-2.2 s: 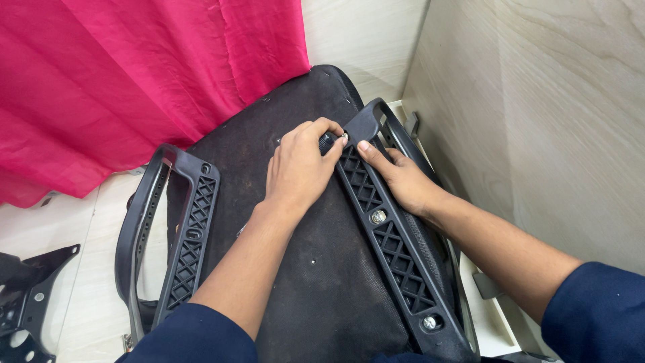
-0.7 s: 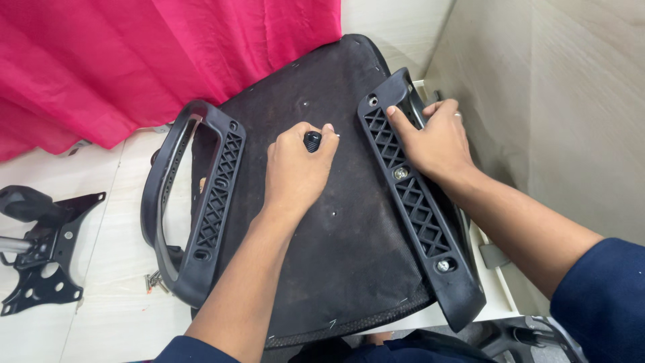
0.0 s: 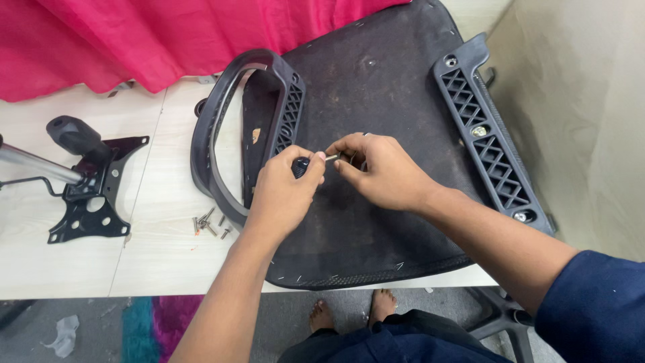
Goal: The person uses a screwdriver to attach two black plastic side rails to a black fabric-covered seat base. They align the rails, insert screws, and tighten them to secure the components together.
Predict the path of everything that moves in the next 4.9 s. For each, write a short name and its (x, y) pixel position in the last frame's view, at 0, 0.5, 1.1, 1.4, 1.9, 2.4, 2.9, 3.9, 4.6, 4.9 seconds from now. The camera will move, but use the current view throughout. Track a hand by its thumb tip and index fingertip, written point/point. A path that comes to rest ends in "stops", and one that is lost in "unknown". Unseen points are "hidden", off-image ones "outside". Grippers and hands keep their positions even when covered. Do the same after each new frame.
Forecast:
black-handled screwdriver: (299, 167) (277, 188) (249, 219) (259, 223) (255, 218) (245, 223) (235, 216) (339, 208) (387, 159) (398, 130)
silver screw: (330, 157) (305, 178) (276, 206) (278, 213) hidden hidden hidden hidden hidden hidden
left hand: (323, 157)/(318, 171) (300, 181)/(300, 183) (278, 209)/(273, 210) (281, 222)/(276, 224) (269, 218)/(263, 216) (259, 221)/(251, 215) (251, 198)/(249, 211) (342, 127)/(344, 146) (361, 82)/(364, 102) (356, 49)/(363, 72)
right hand: (337, 167)/(331, 153) (310, 184)/(308, 176) (300, 193)/(301, 189) (288, 214)/(295, 213) (284, 228)/(284, 221) (284, 226)/(284, 220) (296, 221)/(298, 217) (362, 172)/(357, 170) (455, 117)/(503, 91) (464, 111)/(477, 122)

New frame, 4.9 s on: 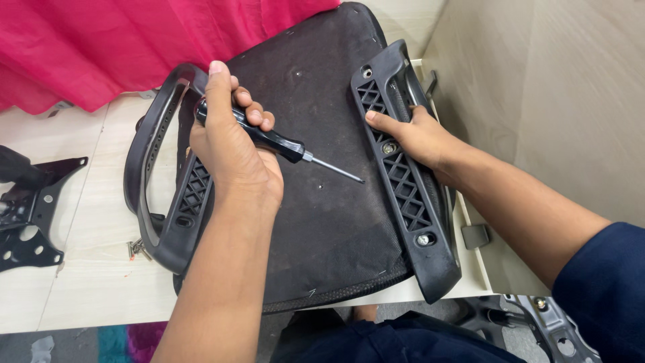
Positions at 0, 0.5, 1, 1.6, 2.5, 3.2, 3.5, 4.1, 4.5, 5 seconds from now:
black-handled screwdriver: (279, 144) (301, 116) (308, 108) (318, 93) (349, 75) (343, 82) (325, 102) (343, 84) (344, 81) (347, 89)
left hand: (214, 64)/(230, 86) (223, 32)/(249, 71) (239, 17)/(261, 63) outside/(288, 37) (321, 48)/outside (330, 44)/(327, 12) (331, 65)/(313, 40) (331, 59)/(329, 14) (312, 44)/outside (353, 73)/(343, 36)
right hand: (369, 116)/(399, 122) (367, 114)/(401, 117) (366, 115)/(400, 119) (368, 110)/(388, 108) (369, 110)/(399, 115) (370, 114)/(394, 116) (369, 114)/(400, 117) stops

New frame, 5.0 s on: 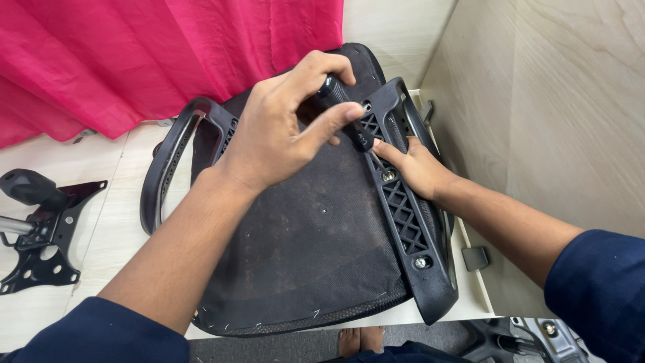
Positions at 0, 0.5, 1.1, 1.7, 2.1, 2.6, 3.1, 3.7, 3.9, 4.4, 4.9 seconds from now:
black-handled screwdriver: (353, 123) (346, 113) (347, 117) (345, 120) (349, 124) (356, 119) (351, 133) (367, 138) (371, 146) (365, 134) (377, 148)
left hand: (357, 111)/(350, 81) (332, 92)/(340, 42) (348, 99)/(349, 65) (343, 87)/(346, 94) (361, 90)/(349, 102) (363, 138)/(358, 107) (345, 150)/(349, 124) (362, 118)/(328, 130) (352, 136)/(315, 140) (360, 143)/(338, 125) (348, 133)/(346, 131)

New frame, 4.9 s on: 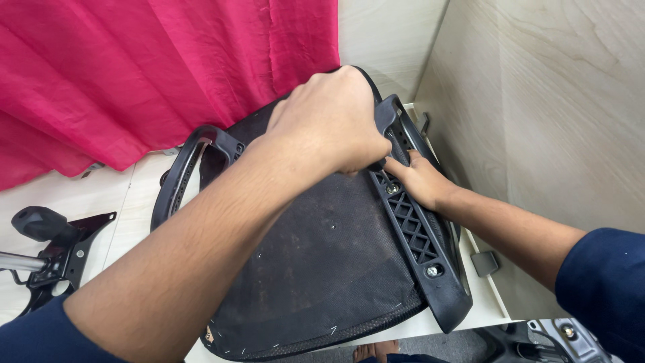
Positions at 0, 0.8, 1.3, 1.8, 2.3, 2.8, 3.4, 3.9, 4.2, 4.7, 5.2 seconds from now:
black-handled screwdriver: (379, 164) (349, 162) (371, 161) (351, 170) (378, 174) (361, 158) (377, 157) (370, 142) (370, 144) (364, 141) (377, 149)
silver screw with washer: (392, 188) (393, 194) (393, 193) (394, 197) (394, 195) (394, 193) (397, 192) (402, 193) stops
left hand: (351, 152)/(349, 150) (351, 175)/(334, 149) (367, 148)/(337, 162) (347, 183)/(349, 163) (364, 166)/(356, 156) (343, 173)/(321, 167) (384, 131)/(352, 150) (360, 86)/(374, 62) (349, 87)/(353, 85) (324, 65)/(345, 74) (339, 100)/(376, 115)

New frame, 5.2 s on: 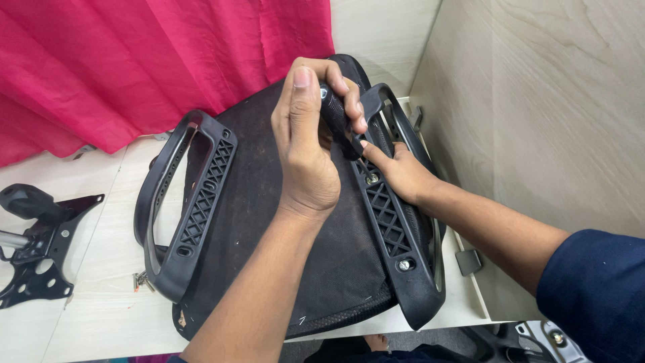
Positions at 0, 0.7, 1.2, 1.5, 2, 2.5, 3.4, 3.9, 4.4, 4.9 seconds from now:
black-handled screwdriver: (343, 131) (329, 135) (332, 134) (342, 129) (345, 125) (331, 140) (340, 133) (347, 127) (341, 131) (337, 137)
left hand: (300, 76)/(343, 95) (272, 85)/(316, 99) (281, 105)/(328, 100) (309, 92)/(342, 83) (330, 77)/(323, 80) (325, 88)/(302, 92) (327, 89)/(329, 89) (356, 79)/(349, 74) (316, 102)/(327, 102) (331, 90)/(306, 103)

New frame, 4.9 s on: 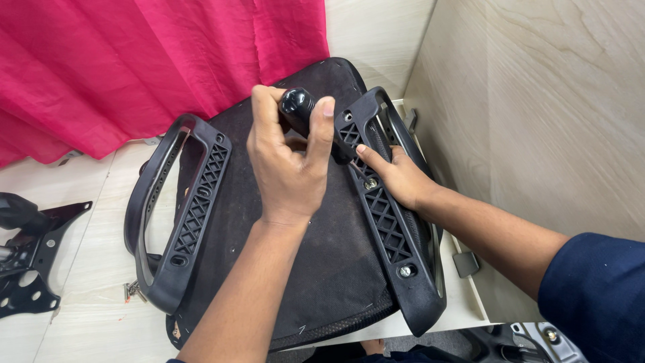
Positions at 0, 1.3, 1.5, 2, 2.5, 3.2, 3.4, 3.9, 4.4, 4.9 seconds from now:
black-handled screwdriver: (336, 146) (344, 142) (340, 143) (326, 142) (317, 148) (312, 148) (312, 144) (313, 143) stops
left hand: (330, 99)/(303, 112) (330, 121)/(321, 89) (329, 116)/(315, 85) (303, 129)/(299, 80) (316, 126)/(291, 91) (302, 116)/(278, 120) (270, 132)/(271, 86) (268, 114)/(279, 80) (307, 113)/(302, 86) (302, 119)/(294, 82)

